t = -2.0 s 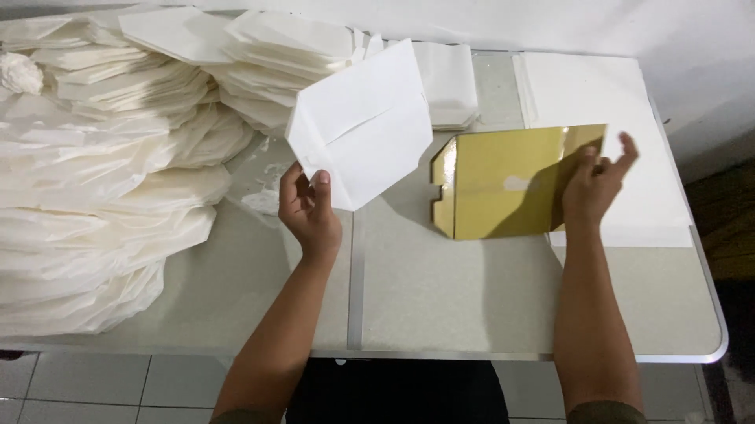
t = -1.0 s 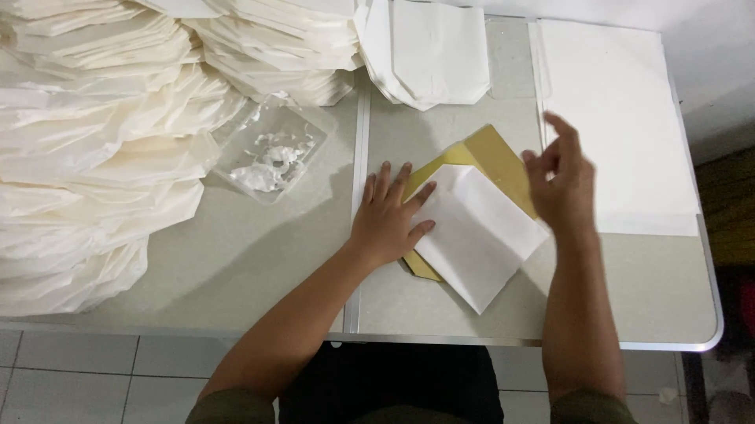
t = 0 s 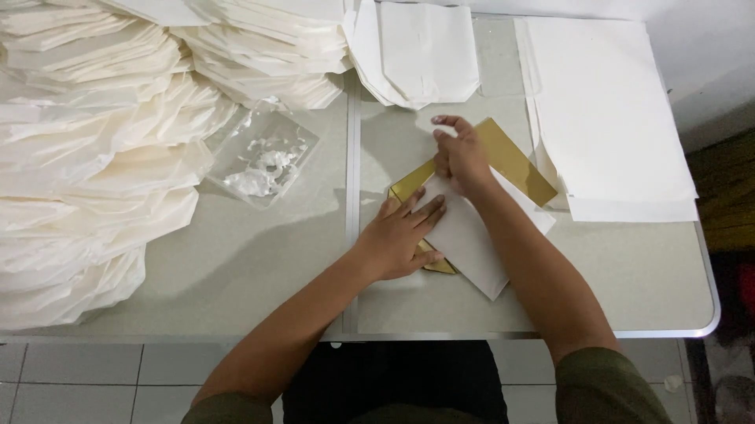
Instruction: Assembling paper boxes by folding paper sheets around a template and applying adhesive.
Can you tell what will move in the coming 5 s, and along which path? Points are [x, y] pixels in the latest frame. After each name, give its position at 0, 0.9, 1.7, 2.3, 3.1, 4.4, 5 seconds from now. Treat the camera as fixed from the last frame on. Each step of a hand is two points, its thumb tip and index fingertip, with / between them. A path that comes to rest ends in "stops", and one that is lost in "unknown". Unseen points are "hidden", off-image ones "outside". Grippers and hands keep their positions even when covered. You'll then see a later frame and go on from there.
folded white paper bag: [478, 233] [475, 234] [448, 236] [421, 192] hidden hidden hidden
yellow cardboard template: [495, 171] [494, 170] [476, 215] [476, 215] [476, 215] [475, 224] [454, 207]
white paper sheet: [604, 115] [604, 115] [604, 115] [604, 115] [604, 115] [604, 115] [616, 125]
left hand: [443, 255]/[443, 211] [440, 246]/[445, 209] [405, 202]/[401, 171] [372, 162]/[373, 162] outside [454, 258]/[449, 207] [430, 239]/[415, 185]
right hand: [437, 132]/[436, 119] [430, 134]/[425, 114] [462, 185]/[456, 122] [474, 149]/[536, 104] [501, 138]/[539, 104] [474, 150]/[498, 106] [537, 156]/[558, 124]

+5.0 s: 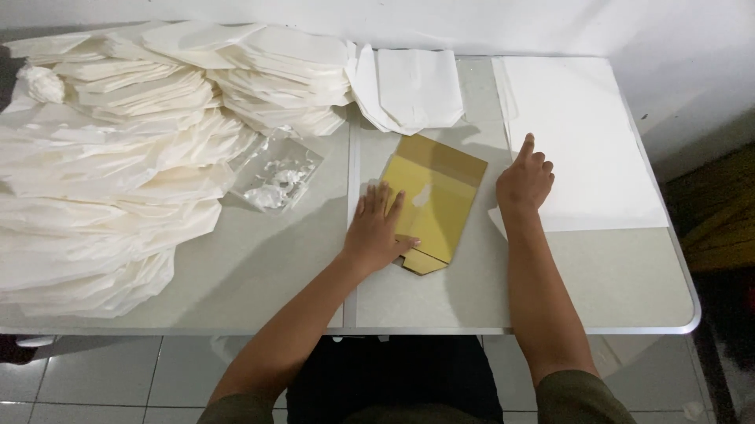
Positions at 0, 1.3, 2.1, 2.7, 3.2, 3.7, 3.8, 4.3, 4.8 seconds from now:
yellow cardboard template: [427, 200] [408, 187] [333, 113] [271, 116] [402, 177] [403, 211] [402, 209] [398, 195] [391, 183]
white paper sheet: [580, 141] [549, 149] [461, 185] [452, 252] [432, 268] [446, 275] [446, 275] [446, 275] [439, 247]
left hand: [418, 241]/[404, 194] [379, 192]/[378, 165] [334, 164]/[307, 149] [293, 162]/[249, 155] [376, 183]/[365, 148] [377, 201]/[381, 177] [375, 197]/[380, 178] [370, 188]/[367, 167] [365, 180]/[356, 156]
right hand: [515, 171]/[531, 142] [481, 174]/[487, 143] [417, 188]/[403, 154] [525, 180]/[525, 138] [492, 204]/[487, 178] [555, 190]/[570, 165] [562, 188]/[581, 162] [551, 190]/[570, 163] [468, 224]/[468, 188]

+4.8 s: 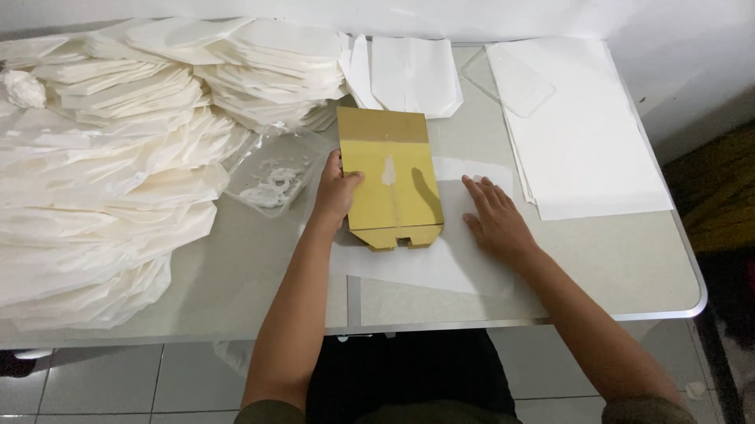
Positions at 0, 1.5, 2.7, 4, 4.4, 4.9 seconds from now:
yellow cardboard template: [389, 177] [418, 196] stops
white paper sheet: [442, 241] [426, 274] stops
left hand: [362, 175]/[351, 150] [381, 206]/[368, 176] [374, 204]/[369, 171] [373, 169]/[368, 164] [374, 165]/[367, 163] [367, 162]/[364, 162]
right hand: [468, 216]/[467, 179] [473, 195]/[462, 166] [477, 207]/[461, 170] [461, 196]/[479, 146] [461, 200]/[488, 149] [459, 203]/[491, 148]

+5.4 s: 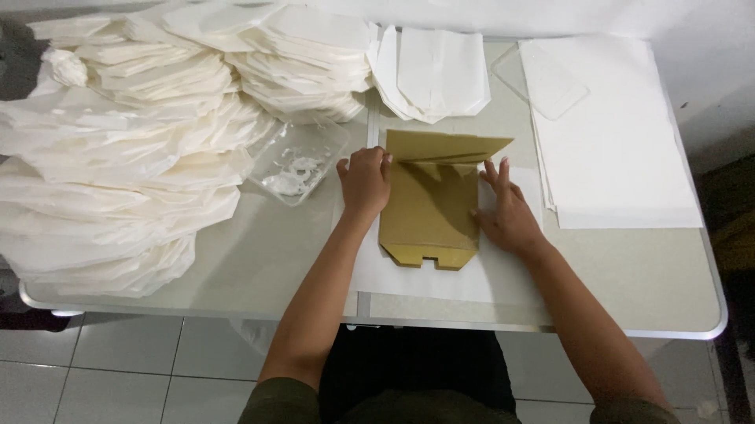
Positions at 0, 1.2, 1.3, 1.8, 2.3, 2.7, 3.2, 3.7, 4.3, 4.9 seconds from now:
yellow cardboard template: [432, 198] [432, 195] [432, 195] [434, 188] [435, 172] stops
left hand: [387, 158]/[385, 160] [387, 161]/[384, 151] [387, 160]/[383, 150] [408, 182]/[385, 146] [421, 205]/[406, 169] [423, 235]/[393, 188] [420, 241]/[394, 190] stops
right hand: [473, 211]/[504, 158] [478, 207]/[465, 181] [479, 207]/[464, 182] [478, 206]/[460, 181] [481, 208]/[459, 174] [489, 236]/[476, 195] [490, 244]/[471, 206] stops

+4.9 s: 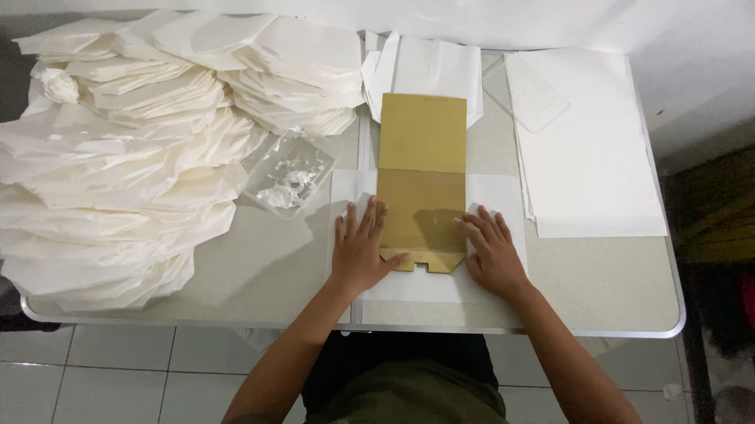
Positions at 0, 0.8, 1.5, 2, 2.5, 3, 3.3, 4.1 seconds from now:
left hand: [408, 257]/[386, 207] [412, 271]/[388, 210] stops

